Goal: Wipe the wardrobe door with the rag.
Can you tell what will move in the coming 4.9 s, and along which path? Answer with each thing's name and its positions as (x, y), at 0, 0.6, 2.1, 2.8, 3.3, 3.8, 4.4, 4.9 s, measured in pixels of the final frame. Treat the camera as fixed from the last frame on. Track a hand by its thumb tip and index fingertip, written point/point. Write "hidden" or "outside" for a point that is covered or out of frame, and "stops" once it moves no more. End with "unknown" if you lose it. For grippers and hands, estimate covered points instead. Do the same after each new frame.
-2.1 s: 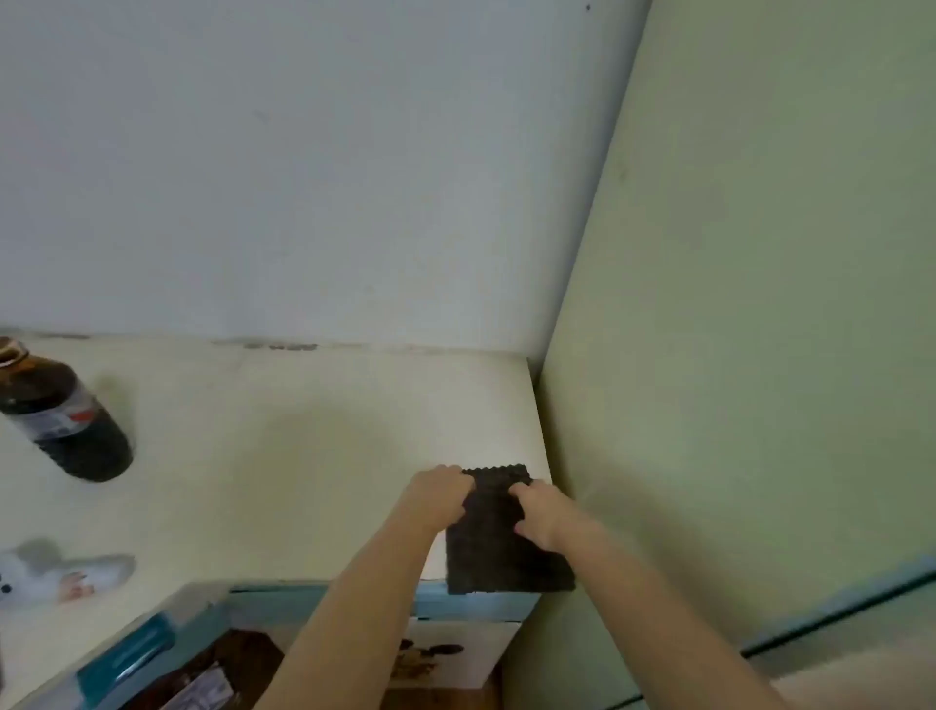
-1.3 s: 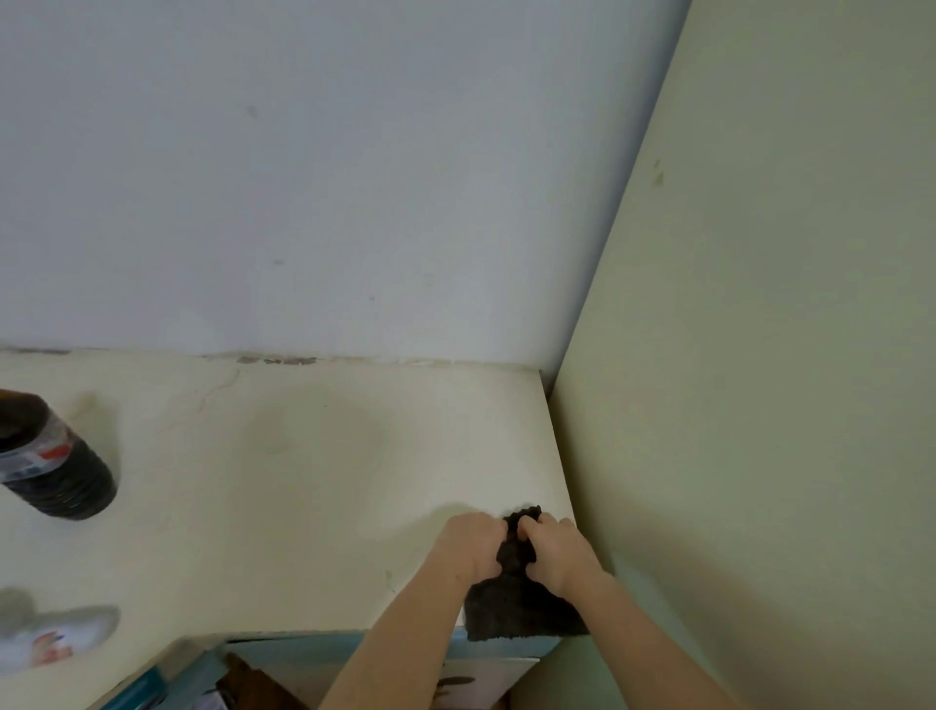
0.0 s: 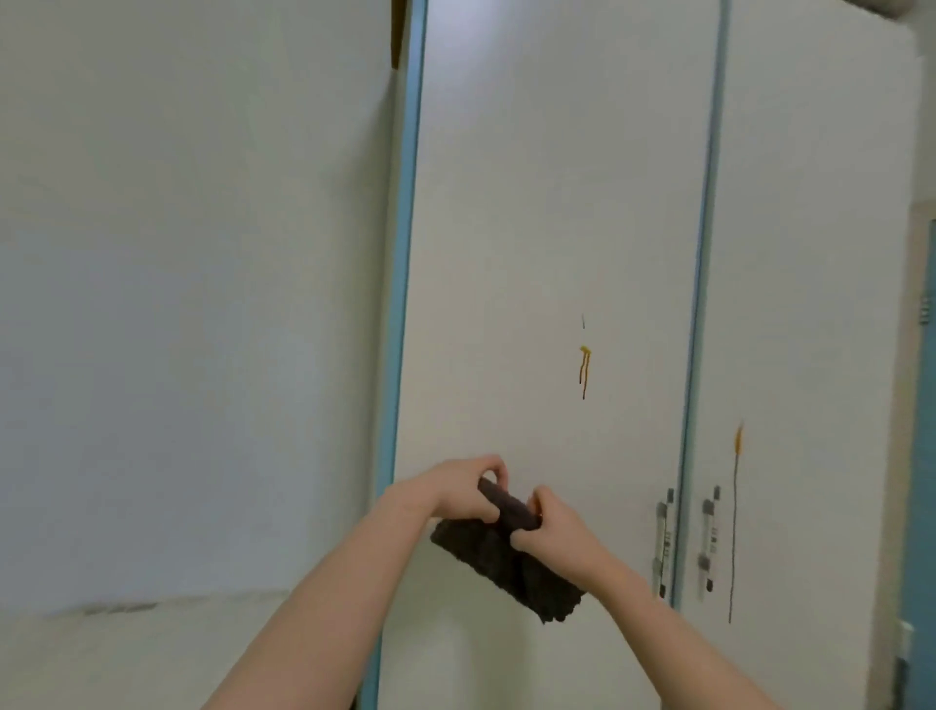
dark brown rag: (506, 553) (545, 358) (535, 134) (527, 50) (622, 87) (620, 176) (506, 186) (506, 255)
left hand: (490, 517)/(505, 492) (562, 306)/(564, 275) (520, 113)/(506, 65) (507, 39)/outside (626, 82)/(622, 34) (610, 160)/(617, 117) (488, 177)/(487, 128) (509, 253)/(494, 204)
right hand: (512, 541)/(527, 523) (559, 303)/(575, 291) (601, 106)/(623, 86) (529, 51)/(544, 10) (630, 97)/(642, 53) (621, 177)/(646, 139) (505, 185)/(526, 139) (518, 259)/(522, 215)

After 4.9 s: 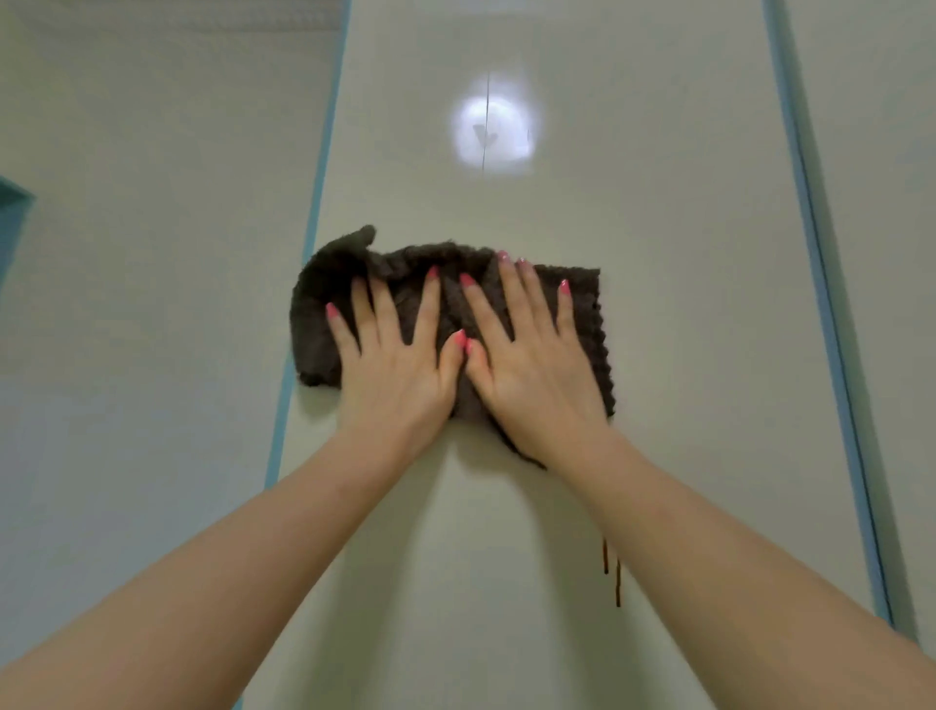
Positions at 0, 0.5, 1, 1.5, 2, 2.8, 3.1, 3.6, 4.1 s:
dark brown rag: (453, 334) (666, 285) (688, 500) (436, 436) (426, 646) (688, 687) outside outside outside
left hand: (456, 330)/(426, 263) (672, 287)/(647, 222) (667, 514)/(647, 434) (401, 447)/(401, 376) (415, 665)/(388, 570) outside/(641, 619) outside outside/(284, 644) outside
right hand: (472, 338)/(473, 272) (686, 293)/(705, 222) (698, 508)/(727, 425) (416, 446)/(461, 368) (436, 655)/(453, 557) (702, 689)/(736, 598) outside outside/(408, 642) outside

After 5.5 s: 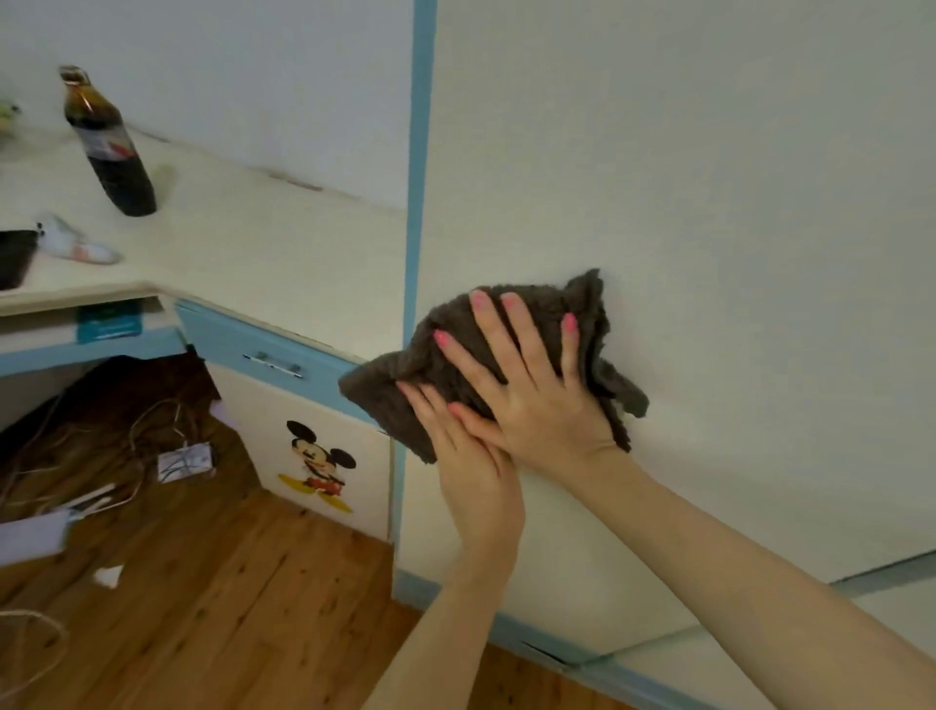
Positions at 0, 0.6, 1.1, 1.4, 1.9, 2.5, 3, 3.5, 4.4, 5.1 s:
dark brown rag: (494, 363) (770, 504) (716, 525) (561, 444) (516, 510) (711, 525) (542, 561) (466, 529) (595, 603) (465, 564)
left hand: (482, 407)/(422, 370) (771, 554)/(699, 513) (708, 529)/(618, 501) (574, 444)/(510, 390) (515, 521)/(486, 472) (695, 514)/(713, 482) (526, 541)/(530, 518) (453, 524)/(441, 503) (588, 604)/(596, 580) (443, 558)/(446, 549)
right hand: (454, 389)/(449, 320) (727, 509)/(709, 466) (688, 524)/(710, 480) (574, 437)/(618, 401) (520, 499)/(545, 483) (725, 532)/(802, 519) (544, 553)/(591, 540) (468, 519)/(489, 498) (602, 604)/(636, 593) (459, 552)/(481, 536)

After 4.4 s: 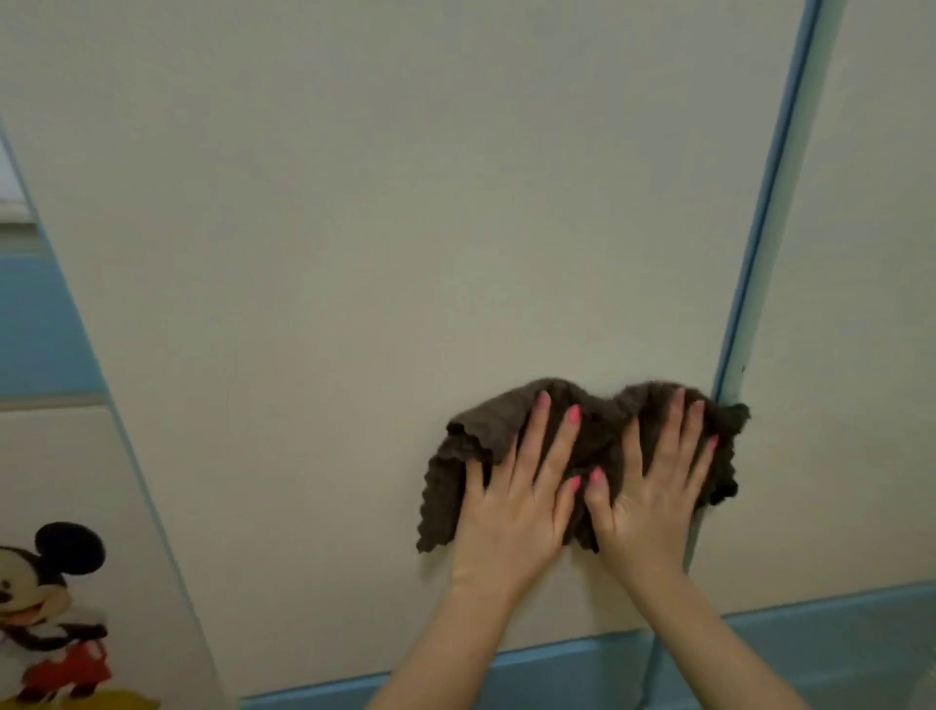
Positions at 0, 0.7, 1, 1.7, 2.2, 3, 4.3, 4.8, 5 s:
dark brown rag: (582, 457) (338, 536) (368, 604) (595, 586) (892, 305) (837, 253) (875, 528) outside outside
left hand: (575, 473)/(560, 399) (293, 559)/(275, 498) (355, 635)/(317, 597) (551, 623)/(576, 576) (799, 336)/(868, 254) (831, 283)/(833, 196) (856, 551)/(847, 487) outside outside
right hand: (593, 452)/(625, 395) (325, 534)/(347, 454) (362, 615)/(338, 564) (641, 592)/(614, 548) outside (877, 224)/(905, 181) (800, 519)/(810, 472) outside outside

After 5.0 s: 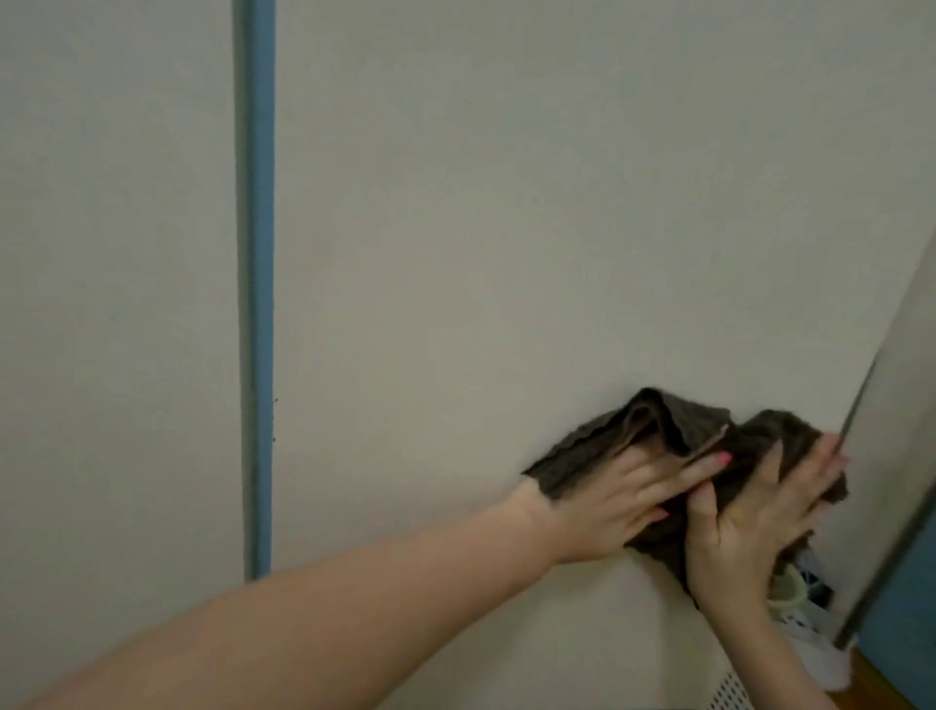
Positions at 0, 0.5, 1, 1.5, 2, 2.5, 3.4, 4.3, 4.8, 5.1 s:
dark brown rag: (696, 480) (498, 334) (570, 470) (683, 114) (463, 280) (792, 30) (474, 107) outside outside outside
left hand: (666, 495)/(720, 445) (455, 347)/(471, 253) (547, 503)/(566, 422) (636, 120)/outside (448, 312)/(448, 204) (744, 39)/outside (445, 132)/outside outside outside outside
right hand: (704, 465)/(765, 422) (498, 307)/(582, 232) (588, 456)/(641, 411) (699, 77)/(805, 12) (488, 266)/(553, 178) outside (487, 90)/(553, 44) outside outside outside

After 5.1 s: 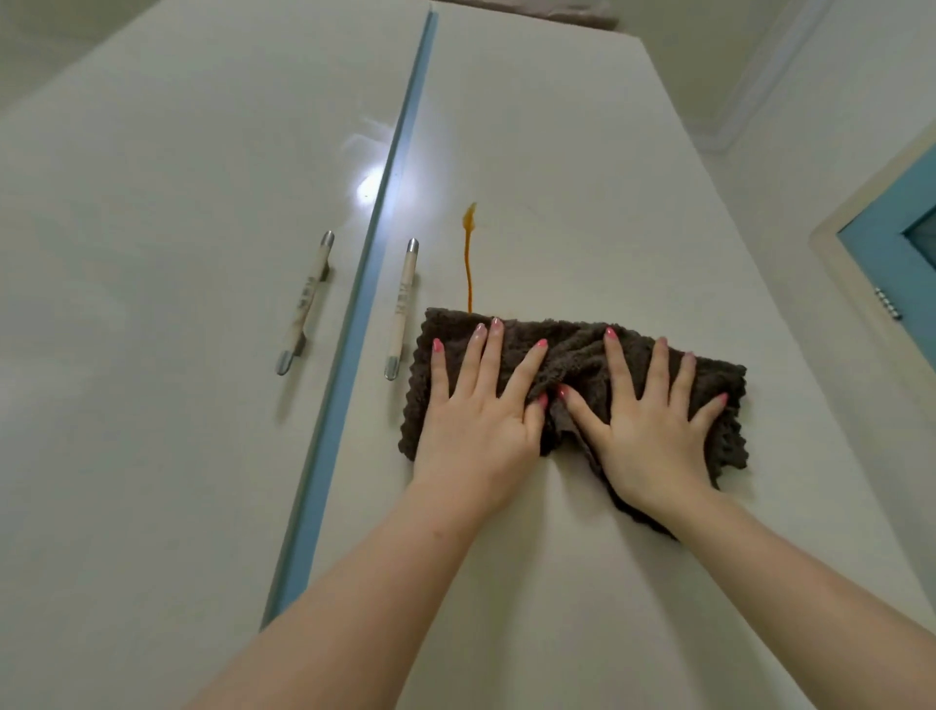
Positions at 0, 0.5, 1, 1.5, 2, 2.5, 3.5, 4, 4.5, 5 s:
dark brown rag: (576, 401) (546, 352) (534, 277) (527, 194) (506, 244) (503, 155) (640, 201) (504, 162) (511, 101) (611, 108)
left hand: (539, 389)/(539, 326) (519, 355)/(507, 316) (507, 285)/(494, 251) (513, 193)/(502, 168) (476, 243)/(482, 218) (485, 154)/(488, 135) (624, 205)/(611, 179) (482, 160)/(466, 142) (505, 88)/(484, 68) (609, 94)/(605, 78)
right hand: (568, 394)/(613, 328) (545, 335)/(586, 282) (529, 247)/(568, 247) (531, 193)/(563, 174) (501, 259)/(532, 229) (506, 157)/(525, 137) (634, 199)/(657, 192) (501, 156)/(516, 140) (515, 93)/(522, 76) (619, 104)/(624, 87)

